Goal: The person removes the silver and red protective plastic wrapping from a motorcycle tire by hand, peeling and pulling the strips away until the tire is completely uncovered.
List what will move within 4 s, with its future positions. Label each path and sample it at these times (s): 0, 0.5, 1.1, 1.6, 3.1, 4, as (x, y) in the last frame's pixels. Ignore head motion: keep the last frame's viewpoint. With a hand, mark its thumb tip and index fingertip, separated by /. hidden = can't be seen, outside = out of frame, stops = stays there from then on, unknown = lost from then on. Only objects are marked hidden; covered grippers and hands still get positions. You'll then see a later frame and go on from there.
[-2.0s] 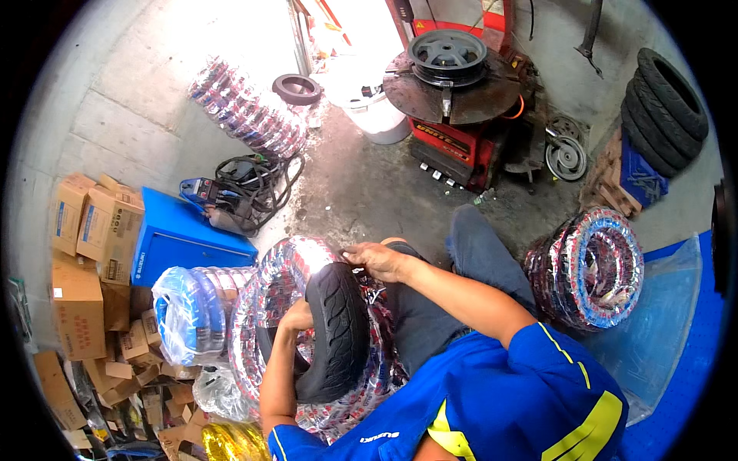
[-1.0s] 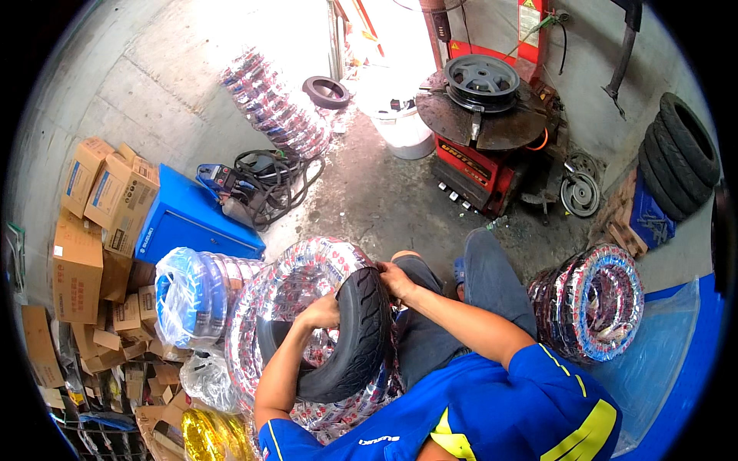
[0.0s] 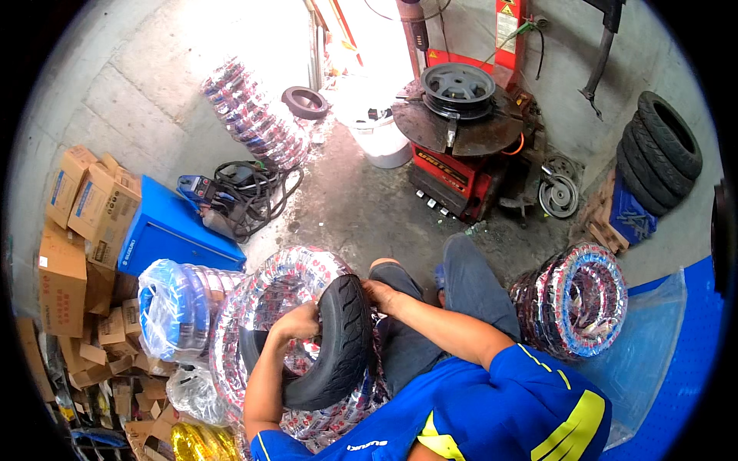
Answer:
silver and red plastic wrapping: (314, 264) (311, 266) (297, 277) (278, 279) (302, 262) (285, 282)
left hand: (314, 329)/(315, 325) (309, 336)/(314, 324) (283, 335)/(284, 307) (267, 286)/(250, 265) (326, 332)/(322, 305) (281, 317)/(269, 285)
right hand: (352, 290)/(341, 286) (345, 289)/(335, 289) (353, 290)/(346, 292) (288, 288)/(285, 221) (359, 327)/(353, 307) (356, 314)/(346, 304)

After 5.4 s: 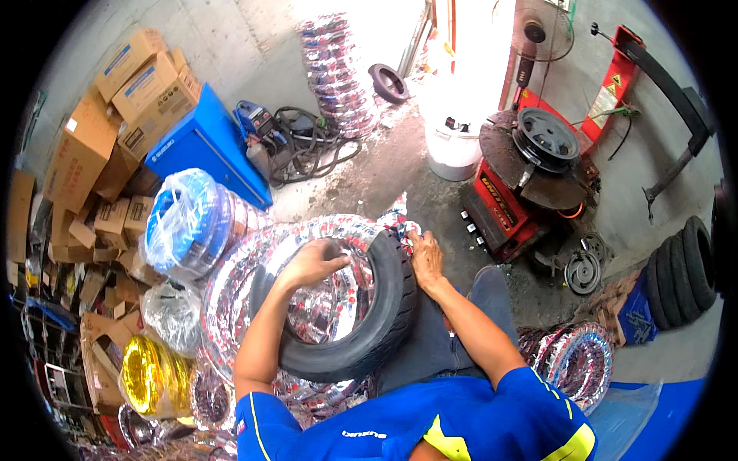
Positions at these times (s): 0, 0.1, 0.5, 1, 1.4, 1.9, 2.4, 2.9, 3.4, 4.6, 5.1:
black motorcycle tire: (332, 303) (335, 303) (338, 301) (331, 297) (332, 296) (333, 300) (339, 308) (339, 308) (349, 313) (326, 282) (326, 280)
silver and red plastic wrapping: (392, 227) (397, 227) (406, 241) (332, 233) (325, 235) (318, 251) (309, 237) (402, 219) (432, 240) (427, 253) (420, 259)
left hand: (347, 260)/(333, 256) (361, 268)/(347, 253) (362, 286)/(356, 256) (340, 305)/(335, 300) (345, 307)/(355, 294) (299, 260)/(287, 231) (300, 237)/(278, 212) (402, 203)/(390, 184) (355, 257)/(344, 253) (365, 253)/(377, 263) (343, 247)/(365, 246)
right hand: (409, 253)/(409, 235) (414, 255)/(416, 237) (420, 274)/(418, 256) (388, 281)/(373, 278) (373, 311)/(360, 297) (412, 260)/(411, 260) (323, 270)/(312, 192) (386, 230)/(401, 206) (438, 228)/(433, 224) (445, 247)/(423, 241) (422, 268)/(438, 234)

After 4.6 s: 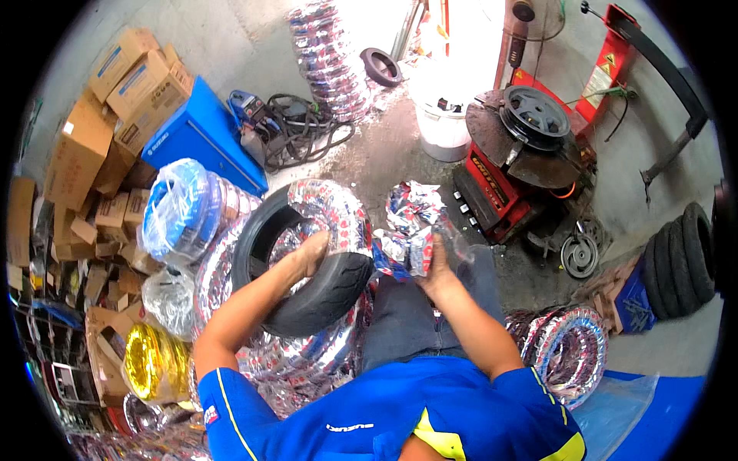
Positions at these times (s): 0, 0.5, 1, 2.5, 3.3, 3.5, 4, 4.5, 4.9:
silver and red plastic wrapping: (405, 230) (397, 236) (390, 242) (387, 252) (371, 233) (366, 231) (355, 232) (348, 228) (349, 228)
left hand: (347, 232)/(359, 241) (325, 226)/(348, 225) (340, 232)/(354, 234) (329, 226)/(347, 230) (333, 228)/(348, 233) (333, 230)/(350, 233) (339, 239)/(350, 238) unknown
right hand: (422, 224)/(401, 219) (400, 246)/(414, 212) (401, 249)/(404, 229) (395, 254)/(404, 231) (376, 240)/(381, 209) (381, 237)/(385, 211) (377, 247)/(377, 228) (366, 225)/(365, 225) (368, 228)/(368, 228)

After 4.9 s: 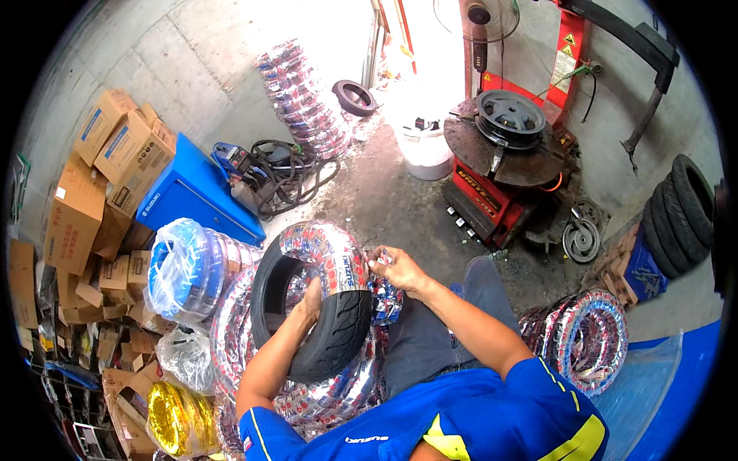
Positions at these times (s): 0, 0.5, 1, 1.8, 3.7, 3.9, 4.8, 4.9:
silver and red plastic wrapping: (351, 265) (351, 263) (352, 267) (354, 285) (380, 302) (380, 301) (367, 308) (367, 310)
right hand: (369, 262)/(369, 262) (376, 262)/(373, 265) (375, 274)/(376, 263) (377, 294)/(378, 285) (405, 303)/(409, 306) (407, 304)/(410, 304) (396, 305)/(399, 301) (400, 312)/(403, 308)

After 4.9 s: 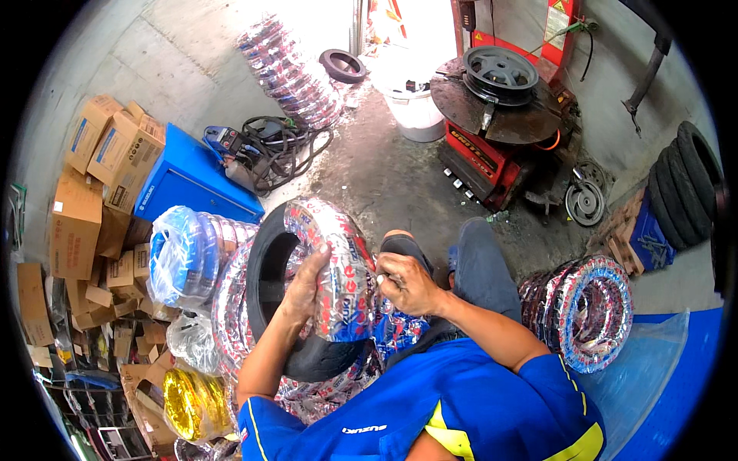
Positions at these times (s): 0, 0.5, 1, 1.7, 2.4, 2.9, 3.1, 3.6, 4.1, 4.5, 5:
black motorcycle tire: (311, 289) (301, 295) (306, 294) (311, 289) (293, 289) (310, 286) (327, 288) (328, 290) (330, 287) (338, 291) (338, 293)
silver and red plastic wrapping: (348, 280) (334, 287) (334, 291) (345, 284) (334, 291) (347, 287) (368, 273) (363, 275) (348, 277) (357, 301) (411, 278)
left hand: (325, 246)/(348, 248) (303, 266)/(329, 257) (289, 264)/(322, 250) (306, 244)/(340, 242) (254, 229)/(278, 218) (315, 234)/(347, 242) (355, 254)/(376, 264) (335, 306)/(343, 270) (321, 303)/(333, 265) (357, 309)/(377, 281) (413, 258)/(415, 257)
right hand: (382, 281)/(386, 276) (359, 309)/(372, 292) (368, 276)/(377, 284) (357, 243)/(360, 254) (365, 261)/(354, 249) (379, 335)/(368, 307) (390, 273)/(388, 260) (380, 264)/(361, 267) (372, 249)/(359, 251) (427, 245)/(403, 255) (414, 294)/(425, 251)

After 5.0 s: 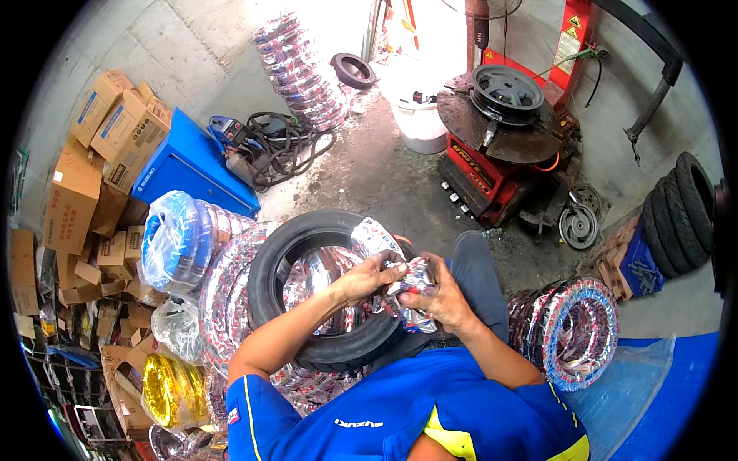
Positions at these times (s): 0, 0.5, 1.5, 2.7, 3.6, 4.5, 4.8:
black motorcycle tire: (329, 290) (328, 289) (316, 279) (320, 287) (332, 284) (330, 283) (325, 284)
silver and red plastic wrapping: (401, 282) (418, 277) (355, 253) (364, 275) (443, 238) (382, 250) (353, 267)
left hand: (405, 263)/(407, 263) (368, 245)/(392, 260) (325, 281)/(340, 251) (363, 256)/(374, 249) (379, 276)/(384, 277) (350, 286)/(361, 262) (335, 280)/(345, 265)
right hand: (403, 298)/(417, 257) (433, 277)/(431, 241) (359, 268)/(340, 267) (423, 260)/(414, 243) (453, 247)/(458, 222) (402, 320)/(390, 307) (427, 257)/(427, 252)

